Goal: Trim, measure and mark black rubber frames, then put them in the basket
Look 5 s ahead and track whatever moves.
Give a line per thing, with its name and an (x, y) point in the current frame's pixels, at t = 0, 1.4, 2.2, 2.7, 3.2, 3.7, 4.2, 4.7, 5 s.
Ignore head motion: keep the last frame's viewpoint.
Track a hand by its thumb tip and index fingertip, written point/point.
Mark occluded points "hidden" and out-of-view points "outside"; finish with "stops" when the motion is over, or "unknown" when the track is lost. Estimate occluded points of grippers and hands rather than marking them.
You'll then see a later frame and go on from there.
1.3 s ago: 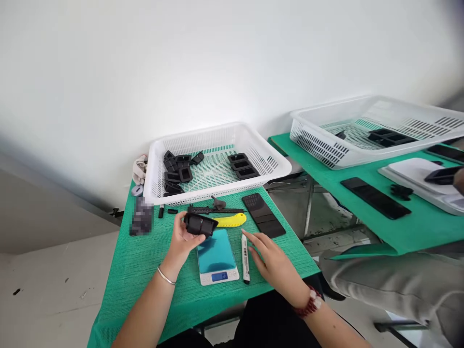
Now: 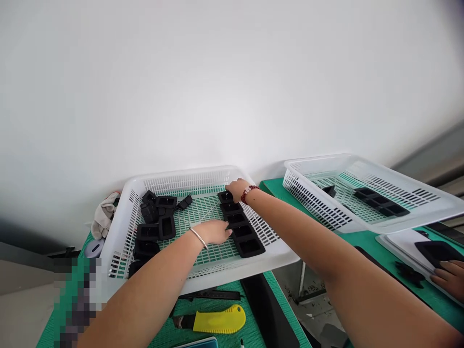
black rubber frame: hidden (209, 205) outside outside outside outside outside outside outside
yellow utility knife: (213, 321) (213, 321) (213, 321) (213, 321) (213, 321) (213, 321) (212, 324) (215, 304) (229, 335)
left hand: (232, 231)/(229, 225) (205, 219)/(200, 210) outside outside outside outside outside outside (143, 331)/(159, 318)
right hand: (237, 201)/(228, 192) (221, 208)/(220, 201) outside outside outside outside outside/(223, 333) (225, 325)/(213, 310) outside/(209, 329)

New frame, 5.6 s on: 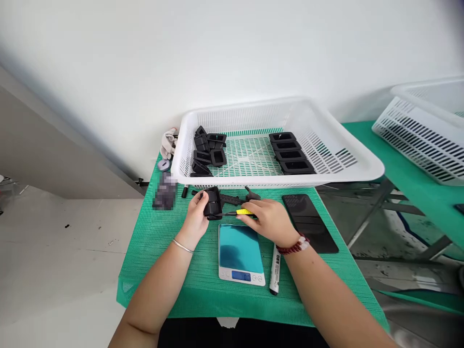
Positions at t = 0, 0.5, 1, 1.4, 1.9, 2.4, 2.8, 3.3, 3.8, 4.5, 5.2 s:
yellow utility knife: (245, 212) (248, 212) (249, 211) (252, 205) (250, 203) (252, 202) (249, 205) (248, 206) (246, 211) (252, 202) (248, 213)
right hand: (237, 215)/(244, 211) (239, 215)/(248, 211) (239, 213)/(248, 208) (242, 210)/(250, 203) (242, 207)/(250, 202) (243, 206)/(250, 201) (240, 208)/(247, 202) (238, 211)/(246, 206) (237, 215)/(244, 209) (243, 206)/(251, 200) (238, 215)/(245, 209)

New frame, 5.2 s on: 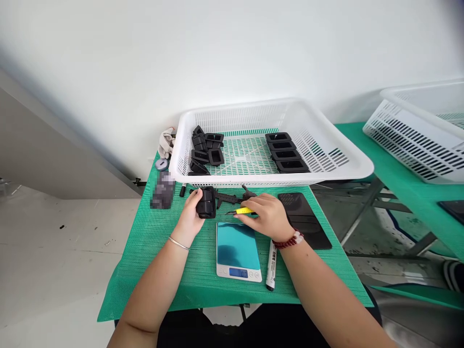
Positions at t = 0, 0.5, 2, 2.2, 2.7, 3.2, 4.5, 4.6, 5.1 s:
left hand: (202, 189)/(204, 192) (202, 189)/(202, 192) (192, 188)/(197, 190) (192, 188)/(196, 190) (188, 186)/(194, 189) (188, 186)/(193, 187) (189, 187)/(194, 187) stops

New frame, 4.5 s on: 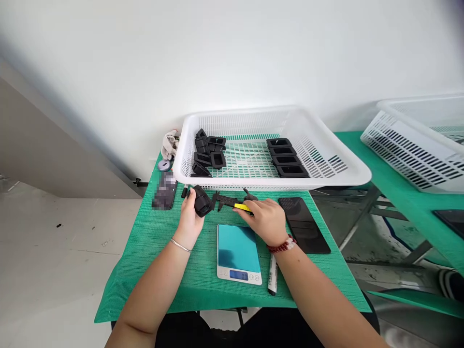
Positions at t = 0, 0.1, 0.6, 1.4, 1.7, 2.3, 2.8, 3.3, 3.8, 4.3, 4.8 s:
black rubber frame: (202, 201) (202, 201) (204, 202) (212, 212) (213, 213) (209, 206) (213, 209) (211, 206) (208, 199) (212, 199) (214, 201)
yellow utility knife: (243, 207) (244, 209) (245, 206) (251, 206) (253, 204) (244, 216) (255, 201) (247, 209) (250, 200) (244, 209) (250, 204)
left hand: (192, 188)/(196, 189) (193, 188)/(197, 189) (195, 188)/(200, 189) (212, 197)/(212, 201) (216, 202)/(219, 203) (205, 192)/(209, 194) (217, 202)/(218, 199) (215, 201)/(215, 194) (211, 197)/(207, 188) stops
right hand: (235, 211)/(243, 208) (235, 212)/(244, 208) (237, 210)/(246, 208) (241, 210)/(249, 207) (244, 207)/(252, 205) (236, 218)/(245, 216) (246, 203)/(254, 201) (240, 212)/(246, 208) (249, 202)/(244, 196) (242, 208)/(241, 204) (243, 207)/(245, 201)

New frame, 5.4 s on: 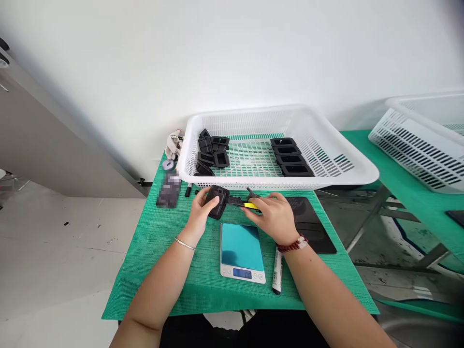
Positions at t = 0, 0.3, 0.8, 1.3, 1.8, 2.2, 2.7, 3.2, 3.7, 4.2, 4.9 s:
yellow utility knife: (252, 206) (252, 206) (251, 209) (251, 206) (248, 215) (248, 212) (246, 217) (246, 211) (249, 207) (250, 208) (246, 213)
left hand: (218, 196)/(216, 190) (212, 192)/(213, 189) (212, 192)/(213, 190) (214, 194)/(215, 193) (213, 193)/(214, 192) (214, 192)/(214, 192) (213, 192)/(212, 193) (208, 189)/(204, 193) (208, 189)/(205, 194) (209, 189)/(211, 195) (209, 191)/(213, 194)
right hand: (244, 207)/(248, 204) (244, 208)/(248, 204) (243, 211)/(246, 206) (244, 207)/(248, 203) (238, 218)/(242, 213) (238, 216)/(243, 212) (238, 218)/(243, 215) (239, 212)/(245, 212) (241, 210)/(247, 210) (241, 210)/(246, 210) (238, 214)/(243, 212)

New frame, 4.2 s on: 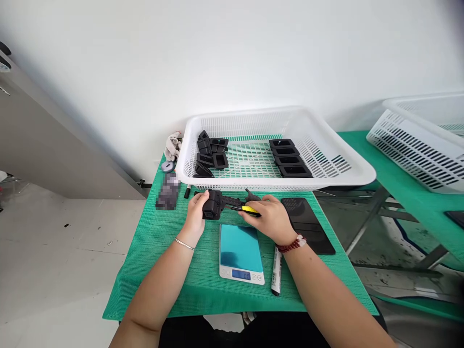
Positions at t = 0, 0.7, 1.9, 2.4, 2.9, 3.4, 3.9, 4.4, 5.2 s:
black rubber frame: (212, 205) (213, 207) (217, 208) (218, 204) (219, 208) (222, 215) (220, 215) (219, 210) (218, 203)
yellow utility knife: (249, 209) (246, 215) (251, 207) (255, 204) (260, 201) stops
left hand: (208, 191)/(211, 197) (209, 192)/(213, 195) (215, 194)/(215, 196) (214, 193)/(215, 191) (216, 195)/(219, 194) (222, 202)/(226, 201) (220, 201)/(224, 200) (217, 198)/(219, 199) (216, 199)/(213, 192)
right hand: (240, 211)/(245, 211) (238, 215)/(242, 214) (242, 209)/(247, 208) (245, 206)/(250, 204) (249, 202)/(253, 200) (249, 204)/(260, 210) stops

